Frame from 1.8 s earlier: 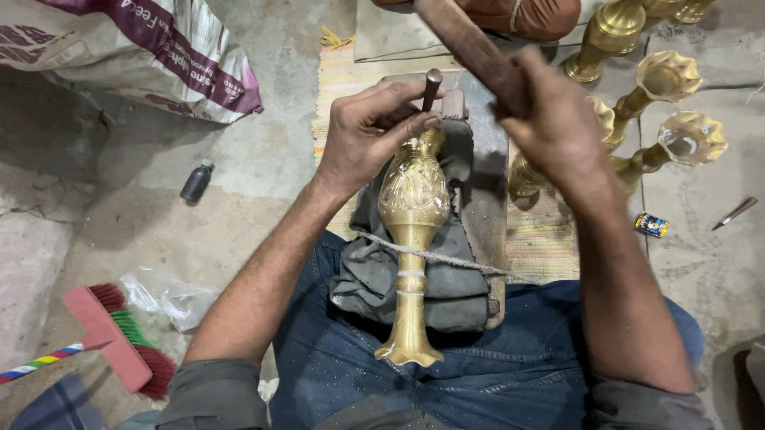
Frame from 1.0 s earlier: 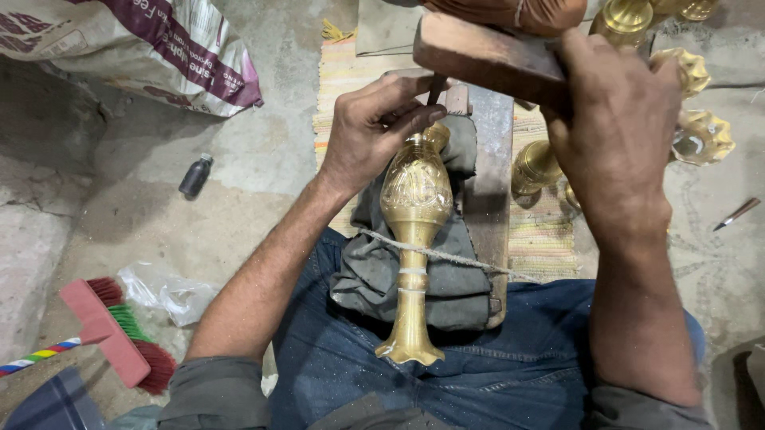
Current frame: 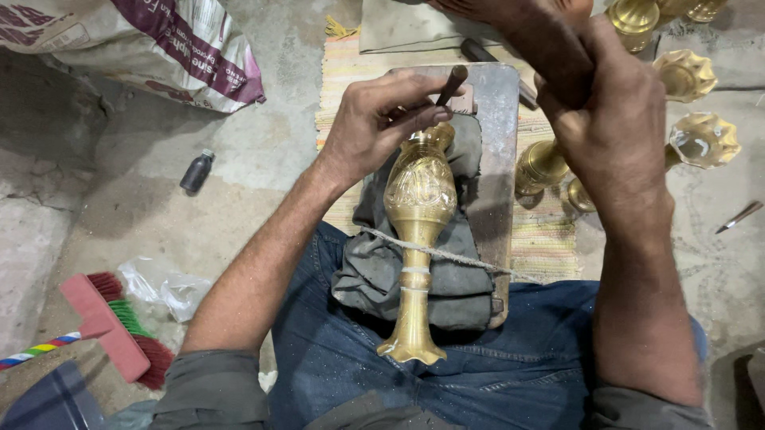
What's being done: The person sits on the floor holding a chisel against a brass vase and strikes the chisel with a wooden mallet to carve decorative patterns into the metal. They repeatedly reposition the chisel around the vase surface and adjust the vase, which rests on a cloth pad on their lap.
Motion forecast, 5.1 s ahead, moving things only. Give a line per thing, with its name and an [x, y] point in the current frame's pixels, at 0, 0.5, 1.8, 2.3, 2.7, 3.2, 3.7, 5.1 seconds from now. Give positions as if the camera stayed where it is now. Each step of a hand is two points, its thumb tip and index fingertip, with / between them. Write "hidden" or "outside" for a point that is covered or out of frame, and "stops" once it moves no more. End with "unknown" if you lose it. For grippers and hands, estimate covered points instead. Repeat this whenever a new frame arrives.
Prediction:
metal chisel: [446, 94] [434, 94] [423, 90] [401, 78] [404, 79] [438, 86] [442, 95] [450, 94]
flat wooden mallet: [544, 42] [505, 64] [499, 60] [528, 49] [463, 90] [482, 56] [515, 60] [523, 46]
left hand: [441, 118]/[450, 82] [435, 114]/[441, 83] [423, 113]/[432, 83] [410, 103]/[418, 76] [416, 99]/[419, 73] [440, 117]/[436, 81] [446, 119]/[448, 82] [444, 119]/[453, 84]
right hand: [550, 77]/[565, 57] [556, 93]/[570, 62] [547, 99]/[571, 73] [501, 100]/[530, 65] [447, 134]/[448, 135] [497, 112]/[514, 76] [556, 79]/[572, 46] [544, 75]/[559, 46]

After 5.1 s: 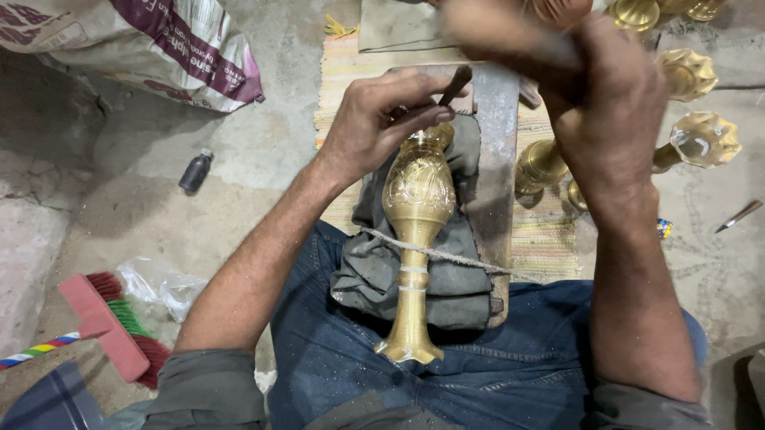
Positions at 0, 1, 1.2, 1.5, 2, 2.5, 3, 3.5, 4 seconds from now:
metal chisel: [449, 93] [442, 90] [438, 89] [436, 90] [431, 91] [426, 91] [407, 83] [435, 91] [441, 87]
flat wooden mallet: [524, 45] [558, 43] [536, 37] [535, 40] [501, 62] [503, 61] [467, 69] [462, 100] [535, 37]
left hand: [444, 118]/[452, 84] [438, 116]/[448, 78] [437, 114]/[446, 79] [435, 116]/[445, 77] [433, 116]/[438, 84] [426, 113]/[433, 84] [411, 105]/[419, 77] [435, 114]/[439, 78] [442, 117]/[444, 79]
right hand: [545, 74]/[560, 45] [554, 81]/[566, 57] [555, 85]/[566, 54] [556, 73]/[574, 59] [549, 93]/[568, 66] [552, 84]/[571, 65] [496, 116]/[509, 80] [449, 138]/[447, 141] [550, 69]/[566, 42]

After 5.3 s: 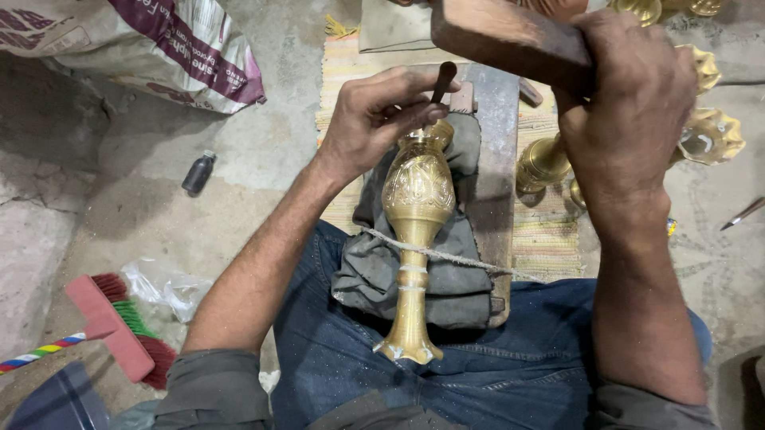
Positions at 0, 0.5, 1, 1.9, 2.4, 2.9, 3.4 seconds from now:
metal chisel: [440, 88] [444, 88] [439, 89] [428, 91] [423, 90] [395, 77] [434, 88]
flat wooden mallet: [520, 43] [543, 36] [530, 33] [508, 63] [531, 45] [470, 60] [463, 95]
left hand: [437, 115]/[449, 79] [442, 115]/[452, 80] [436, 114]/[448, 76] [430, 110]/[435, 78] [424, 113]/[431, 81] [404, 98]/[410, 69] [437, 113]/[442, 78]
right hand: [561, 66]/[578, 54] [559, 80]/[573, 64] [546, 74]/[567, 46] [563, 86]/[578, 67] [564, 90]/[578, 83] [477, 128]/[490, 81] [449, 136]/[445, 133]

